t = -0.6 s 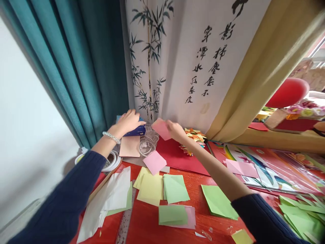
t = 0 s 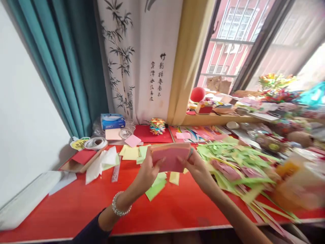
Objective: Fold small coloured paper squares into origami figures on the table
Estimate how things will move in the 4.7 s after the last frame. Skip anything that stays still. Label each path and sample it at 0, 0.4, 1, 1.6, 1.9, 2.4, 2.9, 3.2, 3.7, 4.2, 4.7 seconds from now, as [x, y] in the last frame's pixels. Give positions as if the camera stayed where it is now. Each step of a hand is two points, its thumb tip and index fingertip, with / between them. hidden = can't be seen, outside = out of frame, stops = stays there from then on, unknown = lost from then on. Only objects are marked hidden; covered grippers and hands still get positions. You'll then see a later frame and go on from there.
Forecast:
stack of coloured paper squares: [171, 157] [186, 195] [214, 190] [174, 168] [174, 170] [178, 167] [198, 158] [224, 143] [203, 150] [198, 154] [184, 163]
light pink paper square: hidden hidden hidden hidden hidden hidden [167, 167] [168, 184] [170, 191] stops
green paper square: [155, 188] [155, 188] [150, 182] [124, 192] stops
folded light green paper: [160, 177] [160, 177] [149, 177] [126, 180] stops
folded yellow paper: [181, 166] [181, 166] [169, 167] [139, 173] stops
left hand: [163, 157]/[160, 149] [177, 197]/[176, 177] [185, 192]/[185, 175] [165, 171]/[165, 159] [165, 171]/[169, 171] [161, 165]/[158, 171] [161, 165]/[156, 171] [160, 179]/[163, 169] unknown
right hand: [179, 158]/[178, 149] [200, 199]/[197, 187] [225, 194]/[222, 182] [180, 173]/[177, 162] [180, 171]/[177, 160] [183, 168]/[178, 164] [200, 161]/[199, 160] [217, 155]/[219, 154] [203, 159]/[209, 165] [200, 159]/[202, 162] [190, 165]/[185, 160]

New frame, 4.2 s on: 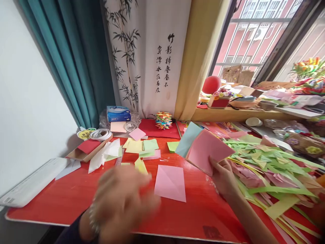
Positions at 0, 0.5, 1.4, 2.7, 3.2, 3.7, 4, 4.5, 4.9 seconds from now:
stack of coloured paper squares: [207, 150] [189, 160] [183, 169] [212, 216] [224, 211] [226, 213] [232, 222] [228, 213] [219, 201]
pink paper square: hidden [190, 160] [184, 165] [214, 208] [180, 163] [171, 192] [172, 192] [175, 190] [199, 184]
right hand: [210, 157]/[213, 161] [196, 163]/[192, 157] [190, 168]/[185, 163] [223, 215]/[213, 204] [234, 214]/[226, 202] [239, 217]/[234, 202] [236, 231]/[234, 221] [232, 219]/[223, 206] [226, 206]/[218, 192]

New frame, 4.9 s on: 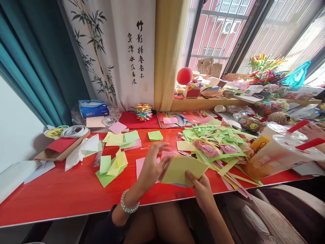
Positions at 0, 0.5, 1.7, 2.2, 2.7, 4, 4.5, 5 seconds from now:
stack of coloured paper squares: [184, 170] [186, 167] [186, 169] [185, 171] [187, 171] [195, 178] [197, 177] [209, 179]
pink paper square: [167, 159] [166, 154] [166, 154] [166, 154] [167, 153] [175, 162] [175, 162] [182, 164]
peach paper square: hidden hidden hidden [185, 168] [185, 165] [152, 165] [146, 168] [146, 168]
left hand: [171, 157]/[170, 149] [177, 179]/[179, 172] [178, 178]/[181, 162] [178, 171]/[182, 162] [179, 171]/[175, 157] [141, 162]/[139, 164] [150, 172]/[153, 164] [163, 180]/[157, 161]
right hand: [188, 172]/[184, 164] [189, 172]/[189, 162] [186, 174]/[186, 165] [185, 175]/[184, 170] [185, 176]/[186, 171] [197, 183]/[201, 171] [200, 183]/[202, 172] [207, 185]/[210, 173]

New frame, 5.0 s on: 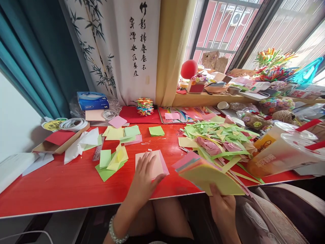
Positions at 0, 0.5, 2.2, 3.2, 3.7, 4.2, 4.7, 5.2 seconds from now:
stack of coloured paper squares: [211, 176] [195, 174] [127, 107] [127, 110] stops
peach paper square: [151, 163] [151, 163] [151, 163] [151, 164] [155, 164] [148, 138] [149, 134] [148, 146]
green paper square: [105, 174] [105, 174] [105, 174] [79, 171] [85, 174] stops
folded light green paper: [105, 159] [105, 159] [105, 159] [90, 159] [93, 159] stops
left hand: [164, 176]/[159, 157] [182, 179]/[179, 158] [129, 102]/[127, 99] [117, 160]/[125, 150] [145, 153]/[143, 154] [137, 137]/[138, 136] [143, 149]/[149, 140] [144, 142]/[145, 139]
right hand: [209, 183]/[212, 171] [197, 180]/[198, 168] [141, 137]/[140, 142] [151, 160]/[151, 144] [156, 163]/[157, 142] [159, 138]/[155, 143] [154, 129]/[149, 135] [149, 139]/[148, 142]

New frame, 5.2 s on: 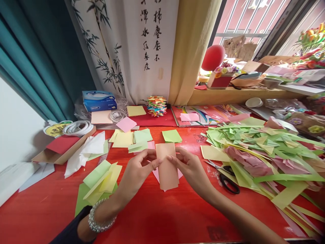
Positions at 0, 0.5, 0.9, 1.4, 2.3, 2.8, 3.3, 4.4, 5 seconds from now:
peach paper square: [167, 166] [167, 174] [167, 174] [167, 175] [169, 179] [163, 175] [163, 172] [166, 162] [168, 158]
left hand: [161, 159]/[161, 151] [160, 160]/[162, 154] [161, 161]/[163, 158] [162, 162]/[160, 165] [159, 159]/[159, 164] [153, 156]/[155, 160] [156, 157]/[153, 164] [167, 165]/[165, 168] [168, 170]/[160, 175]
right hand: [169, 156]/[166, 158] [171, 157]/[167, 159] [171, 157]/[168, 159] [170, 157]/[168, 162] [170, 159]/[168, 163] [163, 166]/[163, 174] [163, 165]/[165, 176] [169, 158]/[166, 169] [172, 155]/[165, 161]

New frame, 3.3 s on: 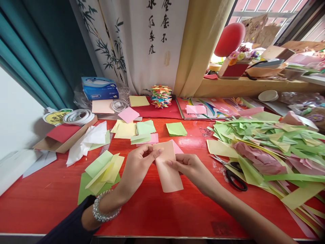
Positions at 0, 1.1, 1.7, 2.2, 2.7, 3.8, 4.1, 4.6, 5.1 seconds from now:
peach paper square: [168, 166] [171, 156] [174, 152] [168, 162] [169, 180] [168, 177] [161, 174] [162, 177] [166, 178]
left hand: [160, 150]/[157, 157] [172, 159]/[170, 162] [173, 164]/[164, 168] [161, 148]/[160, 154] [169, 158]/[168, 164] [168, 155]/[168, 161] [168, 155]/[170, 156] [169, 156]/[171, 157] [167, 162]/[167, 166]
right hand: [169, 159]/[169, 170] [175, 152]/[171, 163] [179, 149]/[170, 155] [172, 157]/[167, 164] [167, 150]/[169, 157] [171, 149]/[170, 155] [170, 151]/[170, 154] [170, 153]/[170, 157] [174, 151]/[174, 155]

